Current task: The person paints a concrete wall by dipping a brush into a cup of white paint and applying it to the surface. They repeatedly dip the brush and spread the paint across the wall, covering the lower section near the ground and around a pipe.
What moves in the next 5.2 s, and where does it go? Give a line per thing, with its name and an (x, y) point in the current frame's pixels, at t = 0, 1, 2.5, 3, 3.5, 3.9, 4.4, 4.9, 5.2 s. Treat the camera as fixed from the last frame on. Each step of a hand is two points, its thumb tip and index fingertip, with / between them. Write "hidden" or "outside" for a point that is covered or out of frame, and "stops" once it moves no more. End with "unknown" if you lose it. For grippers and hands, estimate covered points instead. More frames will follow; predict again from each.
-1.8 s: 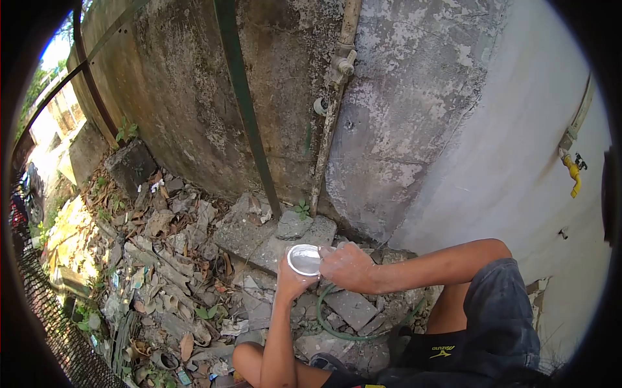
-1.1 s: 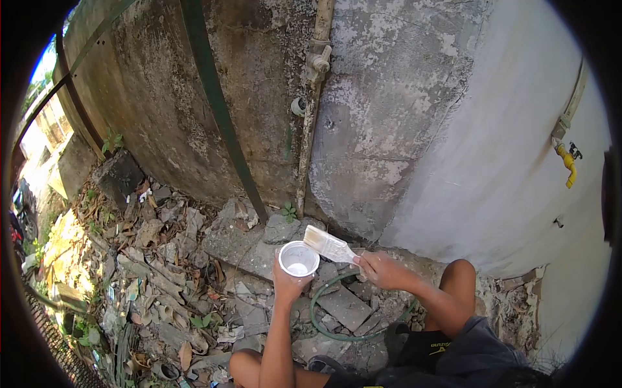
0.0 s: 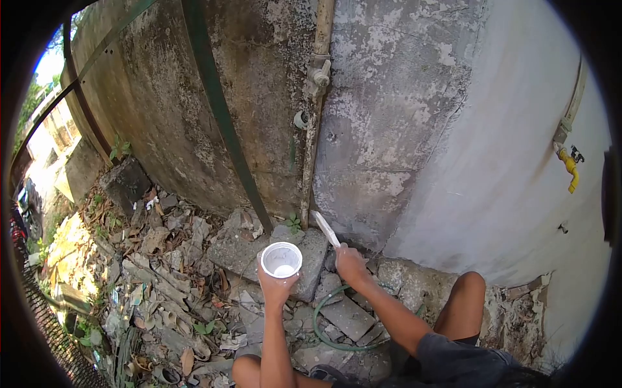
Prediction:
white plastic paint cup: (281, 261) (278, 257) (262, 262) (269, 259) stops
flat white paintbrush: (330, 235) (332, 228) (332, 219) (344, 241) (342, 240) (356, 254) (367, 262) (354, 248) (351, 239)
left hand: (300, 274)/(272, 252) (298, 269)/(271, 248) (282, 273)/(251, 252) (290, 271)/(259, 248) (291, 273)/(259, 250) (289, 272)/(260, 250) stops
right hand: (336, 248)/(341, 253) (339, 235)/(344, 239) (340, 227)/(344, 231) (346, 250)/(350, 250) (350, 249)/(354, 252) (360, 264)/(365, 269) (373, 267)/(366, 277) (357, 257)/(352, 267) (353, 243)/(348, 253)

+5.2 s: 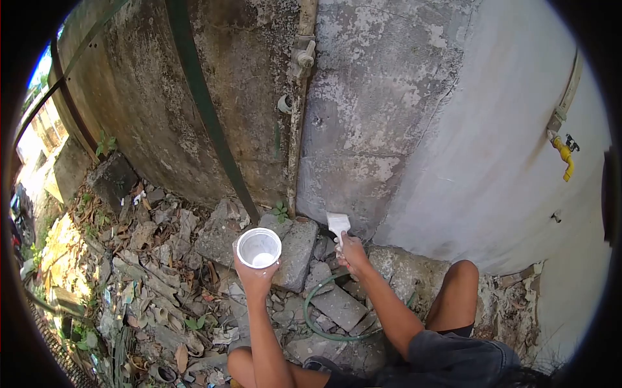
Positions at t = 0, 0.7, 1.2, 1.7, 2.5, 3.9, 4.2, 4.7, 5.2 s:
flat white paintbrush: (339, 227) (328, 231) (330, 244) (335, 229) (341, 233) (333, 237) (326, 245) (326, 218) (372, 212)
left hand: (280, 260)/(250, 239) (271, 262)/(236, 241) (271, 261)/(235, 241) (276, 262)/(239, 241) (276, 262)/(239, 241) (283, 260)/(249, 236) (281, 261)/(248, 237) (277, 262)/(239, 239) (276, 264)/(239, 241)
right hand: (342, 231)/(337, 241) (329, 239)/(326, 245) (330, 245)/(329, 252) (336, 228)/(334, 235) (342, 243)/(339, 253) (332, 240)/(328, 251) (324, 250)/(322, 262) (326, 222)/(323, 234) (374, 219)/(368, 234)

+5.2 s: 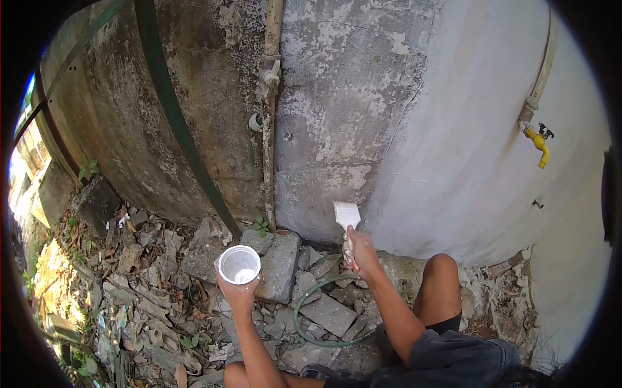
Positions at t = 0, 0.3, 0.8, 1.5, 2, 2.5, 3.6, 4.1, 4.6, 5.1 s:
white plastic paint cup: (239, 266) (243, 265) (242, 265) (244, 265) (246, 265) (247, 266) (245, 266) (262, 272) (281, 275) (270, 272)
flat white paintbrush: (348, 219) (345, 236) (364, 218) (328, 247) (336, 256) (341, 246) (332, 242) (302, 258) (284, 275) (296, 264)
right hand: (350, 226)/(346, 242) (346, 247)/(345, 259) (365, 232)/(361, 248) (330, 249)/(326, 257) (336, 255)/(333, 265) (343, 250)/(340, 258) (337, 245)/(333, 256) (329, 268)/(326, 254) (302, 274)/(298, 266) (320, 267)/(318, 254)

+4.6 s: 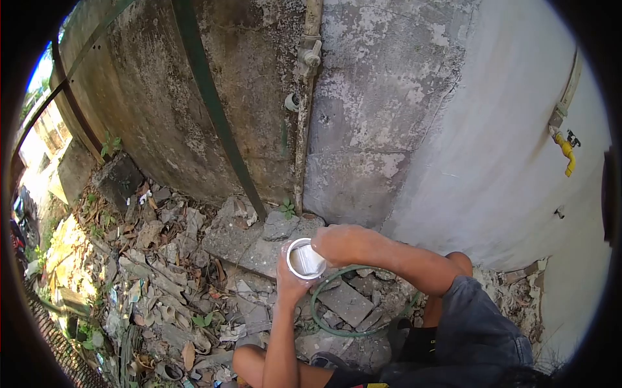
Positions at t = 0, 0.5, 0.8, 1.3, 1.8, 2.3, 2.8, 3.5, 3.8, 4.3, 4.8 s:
white plastic paint cup: (306, 259) (296, 254) (295, 253) (299, 254) (295, 249) (299, 249) (298, 249) (296, 249) (298, 249) (297, 248) (293, 245)
flat white paintbrush: (310, 258) (324, 249) (325, 247) (327, 251) (367, 239) (365, 247) (369, 246) (378, 234) (382, 243) (370, 231) (346, 233)
left hand: (323, 271)/(297, 242) (316, 265)/(288, 240) (315, 267)/(285, 238) (319, 266)/(292, 239) (315, 264)/(281, 236) (318, 263)/(283, 234) (317, 263)/(282, 235) (315, 263)/(279, 235) (318, 263)/(281, 235) (316, 262)/(283, 234) (312, 261)/(280, 232)
right hand: (329, 259)/(325, 251) (348, 253)/(346, 240) (351, 254)/(352, 254) (347, 259)/(353, 251) (374, 253)/(370, 261) (366, 251)/(363, 255) (371, 252)/(369, 256) (380, 243)/(380, 246) (383, 246)/(382, 250) (371, 239)/(372, 244) (350, 237)/(348, 237)

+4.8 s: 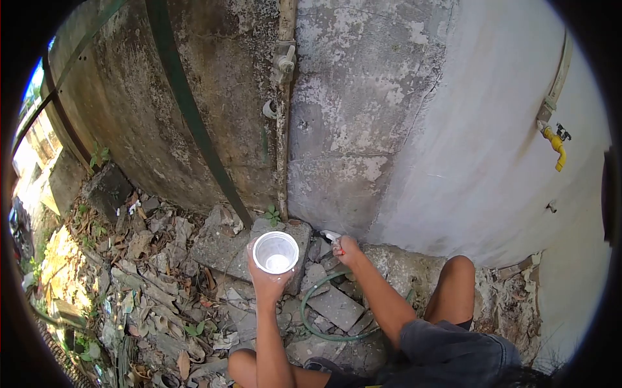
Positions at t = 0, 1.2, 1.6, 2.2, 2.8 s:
white plastic paint cup: (276, 253) (266, 252) (266, 252) (262, 253) (257, 254)
left hand: (296, 268)/(263, 240) (287, 265)/(253, 241) (287, 265)/(252, 240) (284, 266)/(249, 242) (279, 266)/(244, 241)

